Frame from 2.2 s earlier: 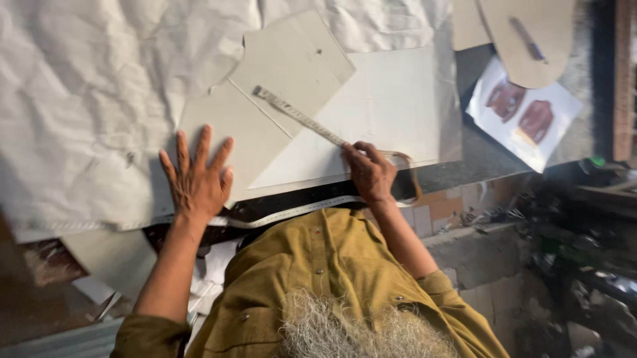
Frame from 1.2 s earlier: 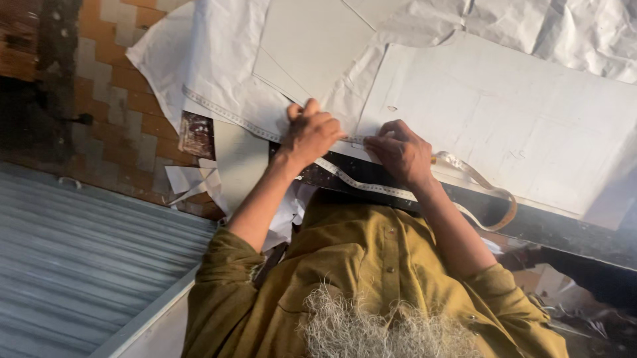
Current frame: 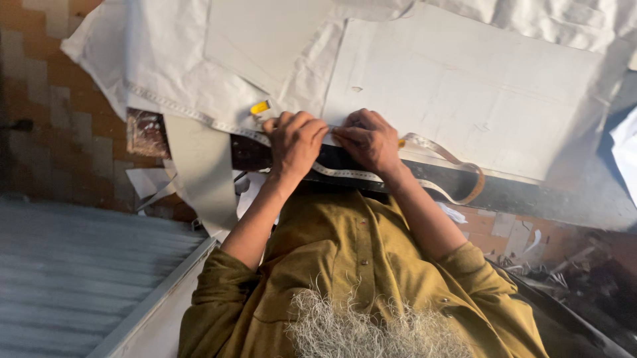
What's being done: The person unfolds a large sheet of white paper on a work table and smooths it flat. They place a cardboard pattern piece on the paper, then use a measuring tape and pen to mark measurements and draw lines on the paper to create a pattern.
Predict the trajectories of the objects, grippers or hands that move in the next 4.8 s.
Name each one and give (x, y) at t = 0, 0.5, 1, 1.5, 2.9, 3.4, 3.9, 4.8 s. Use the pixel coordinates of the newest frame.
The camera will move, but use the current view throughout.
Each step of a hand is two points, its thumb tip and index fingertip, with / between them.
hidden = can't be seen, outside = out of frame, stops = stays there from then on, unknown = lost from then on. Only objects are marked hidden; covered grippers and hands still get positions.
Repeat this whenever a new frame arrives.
yellow and white measuring tape: (428, 185) (413, 188) (429, 186) (450, 174) (446, 190) (443, 190) (438, 163) (430, 156)
left hand: (327, 130)/(324, 129) (314, 132)/(308, 131) (298, 129)/(291, 129) (298, 125)/(288, 129) (299, 124)/(287, 124) (289, 125)/(275, 122) (283, 121)/(268, 117) (468, 199)/(492, 176)
right hand: (336, 136)/(337, 131) (406, 151)/(396, 146) (485, 187)/(486, 168) (508, 181)/(499, 174) (504, 187)/(500, 176) (494, 178)/(497, 175) (488, 175)/(489, 172) (505, 176)/(508, 172)

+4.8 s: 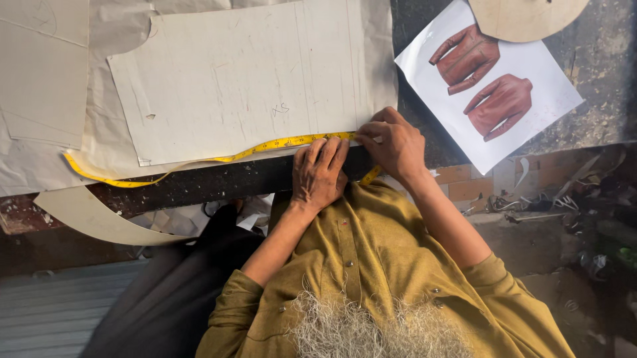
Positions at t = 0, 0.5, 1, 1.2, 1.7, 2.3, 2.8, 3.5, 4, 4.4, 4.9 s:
blue and white pen: outside outside outside outside (406, 133) (391, 137) (391, 137) (395, 114) (393, 124) (391, 127) (390, 130)
left hand: (338, 171)/(345, 141) (347, 170)/(355, 140) (345, 166)/(357, 140) (346, 169)/(362, 140) (351, 172)/(363, 139) stops
right hand: (359, 136)/(363, 130) (370, 134)/(371, 128) outside outside (401, 123)/(389, 129) (367, 139)/(368, 129) (367, 139)/(368, 129) (383, 127)/(416, 77) (371, 130)/(378, 127) stops

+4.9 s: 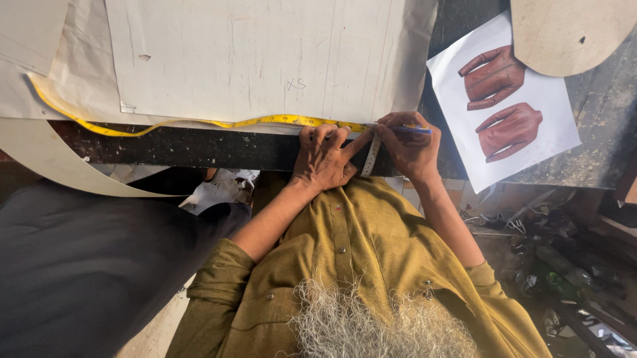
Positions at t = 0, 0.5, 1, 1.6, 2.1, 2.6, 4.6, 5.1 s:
yellow and white measuring tape: (274, 119) (274, 119) (276, 117) (249, 121) (301, 129) (326, 124) hidden (149, 137)
blue and white pen: (400, 128) (401, 126) (420, 126) (382, 144) (397, 121) (411, 98) hidden (139, 129)
long narrow curved cardboard pattern strip: (50, 159) (50, 159) (50, 159) (50, 159) (50, 159) (50, 159) (159, 164) outside
left hand: (350, 163)/(370, 134) (349, 162)/(370, 134) (351, 163)/(372, 130) (345, 154)/(351, 132) (289, 166)/(281, 160) (254, 152)/(259, 150) (200, 168)/(198, 172) outside
right hand: (380, 127)/(388, 124) (381, 126)/(388, 124) (401, 135)/(397, 129) (382, 148)/(384, 141) (424, 146)/(443, 120) (396, 111)/(391, 106) unknown

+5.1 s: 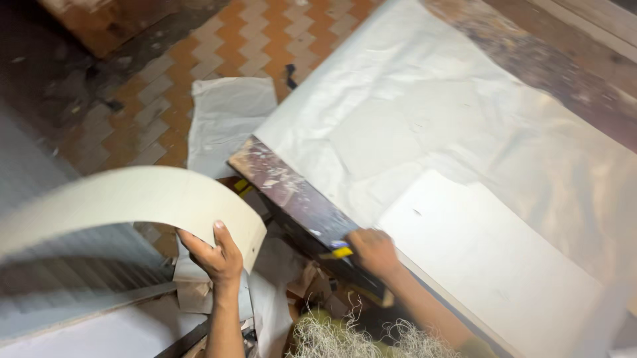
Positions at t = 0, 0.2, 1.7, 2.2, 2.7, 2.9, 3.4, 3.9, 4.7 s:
yellow and white measuring tape: (341, 253) (368, 302) hidden hidden hidden outside outside outside outside
large white cardboard pattern piece: (488, 259) (488, 259) (488, 259) (477, 258) (493, 281) (496, 279) (494, 280) (494, 282) (511, 283)
blue and white pen: (340, 244) hidden outside outside outside outside outside outside outside
long narrow curved cardboard pattern strip: (139, 194) (362, 141) outside stops
left hand: (221, 224)/(179, 214) (358, 204)/(308, 160) (404, 212)/(395, 182) (394, 226)/(388, 200) (391, 272)/(388, 233) (392, 268)/(385, 235) (390, 264)/(385, 235) (376, 254)/(384, 238) outside
right hand: (350, 249)/(350, 240) (367, 304)/(367, 287) outside outside outside outside outside outside outside/(542, 349)

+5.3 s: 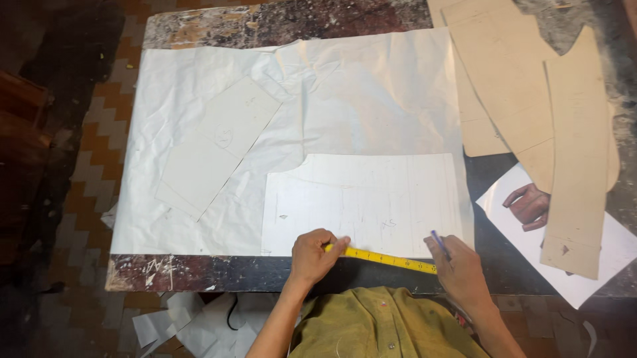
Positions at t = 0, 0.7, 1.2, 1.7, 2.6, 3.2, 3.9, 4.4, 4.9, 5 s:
yellow and white measuring tape: (388, 260) (364, 261) (362, 260) (360, 258) (365, 258) (364, 261) (361, 262) (235, 254) (231, 253) (232, 263)
small grey cardboard pattern piece: (219, 147) (219, 147) (219, 147) (219, 147) (219, 147) (219, 147) (219, 147) (208, 143) (211, 140) (236, 153)
blue and white pen: (440, 245) (430, 203) (415, 211) (499, 209) outside outside (393, 228) (395, 227) stops
long narrow curved cardboard pattern strip: (577, 159) (577, 159) (577, 159) (577, 159) outside (517, 64) stops
tan cardboard sleeve pattern with rounded end: (508, 85) (508, 85) (508, 85) (508, 85) (532, 65) (489, 57) stops
left hand: (346, 241)/(335, 249) (334, 221)/(330, 214) (333, 223)/(329, 200) (333, 223)/(329, 201) (335, 218)/(332, 196) (335, 220)/(330, 198) (329, 220)/(326, 201) (218, 226)/(184, 183) (205, 195)/(201, 173) (206, 210)/(215, 184)
right hand: (433, 241)/(434, 243) (410, 207)/(409, 200) (394, 213)/(393, 210) (485, 197)/(497, 183) outside (628, 202)/(635, 185) (379, 225)/(381, 216) (382, 224)/(382, 214) stops

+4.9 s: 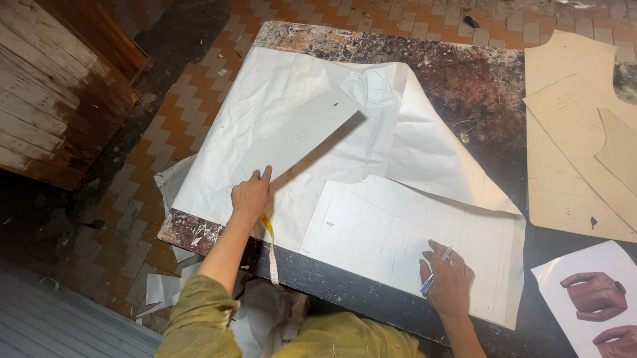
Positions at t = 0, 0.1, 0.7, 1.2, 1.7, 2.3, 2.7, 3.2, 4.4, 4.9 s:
yellow and white measuring tape: (272, 244) (271, 252) (276, 280) (373, 317) (356, 291) (288, 273) hidden hidden hidden hidden
small grey cardboard pattern piece: (297, 139) (314, 156) (346, 231) (341, 230) (342, 228) (304, 199) (272, 171) stops
blue and white pen: (436, 271) (437, 270) (451, 273) (456, 274) (436, 316) (469, 282) (469, 282) (471, 284) (309, 238) (314, 234)
left hand: (268, 184)/(270, 165) (264, 198)/(279, 178) (297, 256)/(307, 229) (406, 292)/(416, 289) (361, 239)/(366, 234) (298, 222)/(278, 199) (338, 229)/(341, 215) (335, 225)/(335, 208) (370, 249)/(370, 230) (371, 248)/(368, 233)
right hand: (423, 265)/(426, 256) (424, 264)/(428, 253) (439, 258)/(437, 250) (442, 260)/(441, 251) (406, 301)/(402, 294) (454, 270)/(457, 264) (455, 271)/(457, 268) (458, 274)/(460, 270) (305, 249)/(319, 248) (308, 243)/(326, 242)

